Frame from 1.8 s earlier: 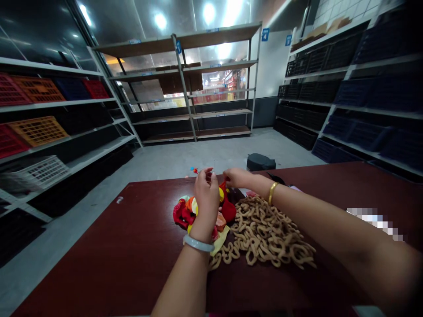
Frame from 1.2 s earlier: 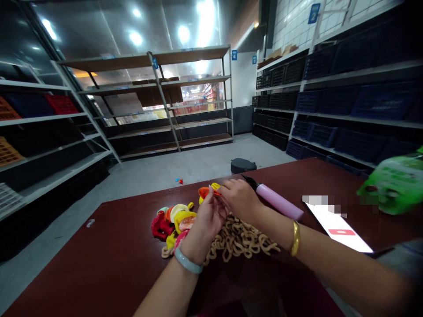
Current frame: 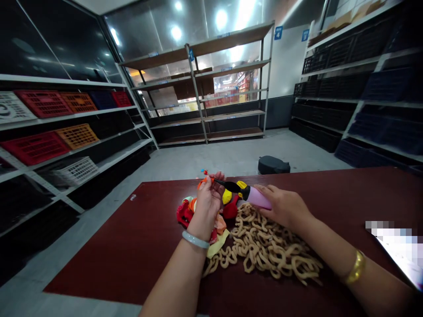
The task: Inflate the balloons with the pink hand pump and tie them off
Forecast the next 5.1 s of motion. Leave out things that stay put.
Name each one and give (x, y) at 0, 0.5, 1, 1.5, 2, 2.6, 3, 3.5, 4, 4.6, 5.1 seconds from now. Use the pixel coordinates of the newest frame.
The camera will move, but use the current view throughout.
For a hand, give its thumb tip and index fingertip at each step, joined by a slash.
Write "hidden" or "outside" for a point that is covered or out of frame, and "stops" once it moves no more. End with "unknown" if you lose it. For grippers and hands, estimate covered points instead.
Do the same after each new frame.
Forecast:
orange balloon: (202, 184) (215, 182) (215, 183) (203, 195) (159, 178) (183, 176) (164, 180) (193, 184) (174, 184) (165, 179) (198, 186)
pink hand pump: (256, 197) (263, 197) (265, 198) (257, 207) (261, 207) (260, 205) (276, 206) (271, 208) (276, 212) (283, 206) (281, 209)
left hand: (211, 175)/(213, 176) (224, 177)/(226, 178) (230, 182)/(227, 174) (218, 177)/(222, 193) (185, 170)/(188, 186) (209, 174)/(218, 192) (191, 173)/(199, 190) (220, 177)/(227, 194) (202, 175)/(213, 191) (194, 170)/(202, 187) (232, 183)/(239, 198)
right hand: (258, 206)/(256, 186) (262, 207)/(258, 186) (262, 207)/(258, 186) (253, 215)/(248, 193) (262, 214)/(260, 195) (255, 211)/(254, 195) (255, 210)/(265, 200) (254, 212)/(258, 199) (256, 214)/(255, 195) (262, 211)/(262, 192) (257, 212)/(259, 196)

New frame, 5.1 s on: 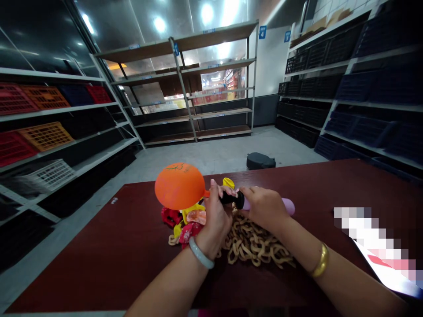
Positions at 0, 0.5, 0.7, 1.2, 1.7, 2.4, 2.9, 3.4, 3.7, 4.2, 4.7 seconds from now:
orange balloon: (180, 186) (142, 170) (164, 181) (181, 178) (163, 180) (149, 176) (186, 183) (154, 177) (163, 178) (169, 175) (160, 180)
pink hand pump: (256, 203) (263, 181) (272, 185) (259, 193) (268, 190) (264, 189) (262, 197) (265, 189) (263, 194) (259, 194) (264, 193)
left hand: (214, 181)/(221, 195) (181, 158)/(189, 172) (193, 167)/(202, 181) (213, 170)/(221, 186) (198, 169)/(206, 185) (184, 163)/(190, 180) (221, 175)/(231, 191) (186, 164)/(191, 179) (205, 169)/(212, 184) (207, 169)/(215, 184) (203, 169)/(211, 184)
right hand: (240, 208)/(242, 191) (251, 186)/(248, 172) (256, 190)/(255, 178) (244, 199)/(244, 185) (252, 194)/(253, 182) (251, 193)/(251, 181) (243, 201)/(246, 190) (250, 194)/(251, 181) (247, 198)/(248, 185) (243, 199)/(244, 187) (247, 197)/(248, 184)

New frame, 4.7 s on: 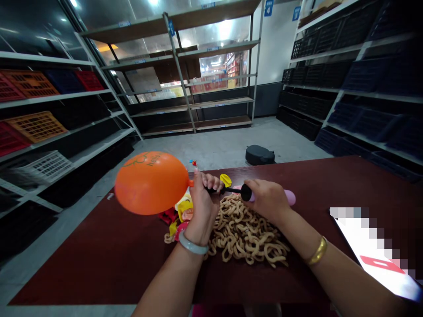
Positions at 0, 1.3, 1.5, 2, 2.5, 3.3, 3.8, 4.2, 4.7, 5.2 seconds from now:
orange balloon: (152, 182) (176, 181) (158, 182) (133, 182) (175, 184) (174, 183) (141, 174) (153, 181) (162, 178) (151, 183)
pink hand pump: (261, 195) (258, 196) (254, 195) (268, 189) (258, 198) (260, 197) (264, 193) (264, 197) (257, 197) (267, 195)
left hand: (198, 169)/(206, 185) (218, 172)/(224, 189) (214, 169)/(217, 186) (184, 165)/(190, 181) (217, 175)/(226, 190) (213, 173)/(221, 188) (181, 165)/(191, 179) (196, 170)/(204, 183) (205, 171)/(213, 184) (189, 170)/(200, 182)
right hand: (244, 196)/(245, 183) (239, 201)/(241, 186) (237, 201)/(238, 183) (249, 193)/(251, 179) (240, 201)/(240, 187) (243, 199)/(243, 185) (248, 195)/(248, 181) (246, 197)/(246, 184) (242, 199)/(242, 185) (248, 198)/(250, 184)

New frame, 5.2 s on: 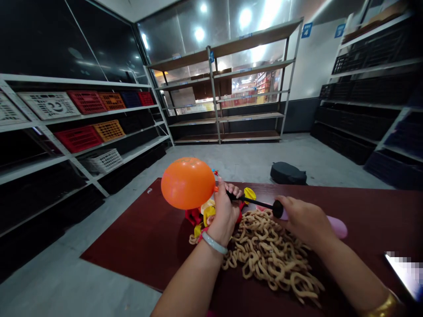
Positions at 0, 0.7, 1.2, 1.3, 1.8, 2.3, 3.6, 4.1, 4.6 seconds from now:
orange balloon: (188, 183) (176, 178) (183, 186) (190, 179) (165, 177) (199, 185) (175, 174) (177, 184) (180, 169)
pink hand pump: (297, 216) (289, 212) (278, 218) (277, 220) (289, 211) (285, 219) (291, 211) stops
left hand: (220, 177)/(228, 189) (215, 176)/(223, 191) (228, 181)/(237, 199) (236, 184)/(244, 202) (204, 172)/(211, 187) (238, 186)/(248, 202) (221, 174)/(228, 190) (229, 179)/(236, 194) (219, 172)/(224, 188)
right hand: (275, 215)/(277, 200) (270, 212)/(272, 197) (258, 218)/(260, 203) (257, 219)/(259, 204) (272, 211)/(273, 196) (261, 218)/(265, 204) (268, 211)/(271, 197) stops

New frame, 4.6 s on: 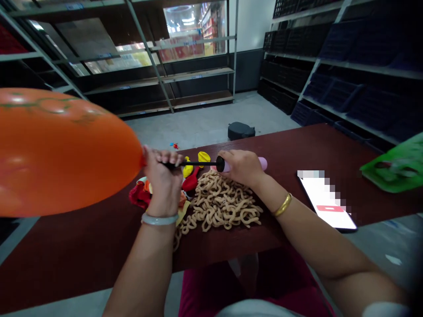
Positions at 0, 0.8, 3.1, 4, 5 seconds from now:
orange balloon: (59, 151) (116, 151) (220, 96) (194, 132) (185, 130)
pink hand pump: (235, 164) (228, 173) (270, 165) stops
tan elastic band: hidden hidden hidden (210, 165) (188, 156)
left hand: (147, 143)/(161, 161) (180, 148)/(189, 164) (209, 156)/(211, 165) (180, 148)/(184, 152) (184, 151)/(190, 154)
right hand: (218, 171)/(220, 156) (209, 182)/(204, 159) (213, 148)/(212, 148) (214, 162)/(216, 163) (187, 148)/(193, 149)

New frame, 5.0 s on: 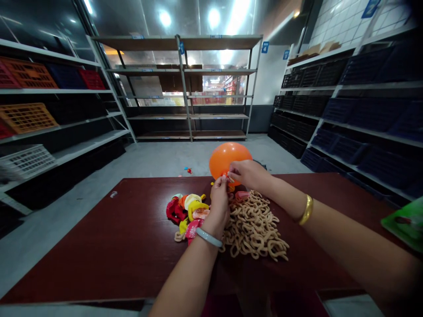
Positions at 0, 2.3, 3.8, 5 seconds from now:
orange balloon: (229, 160) (245, 152) (238, 151) (241, 152)
tan elastic band: (228, 180) hidden (243, 186) (243, 187)
right hand: (230, 173)/(233, 175) (233, 186)/(234, 189) (247, 182)/(247, 184) (248, 184)/(247, 186)

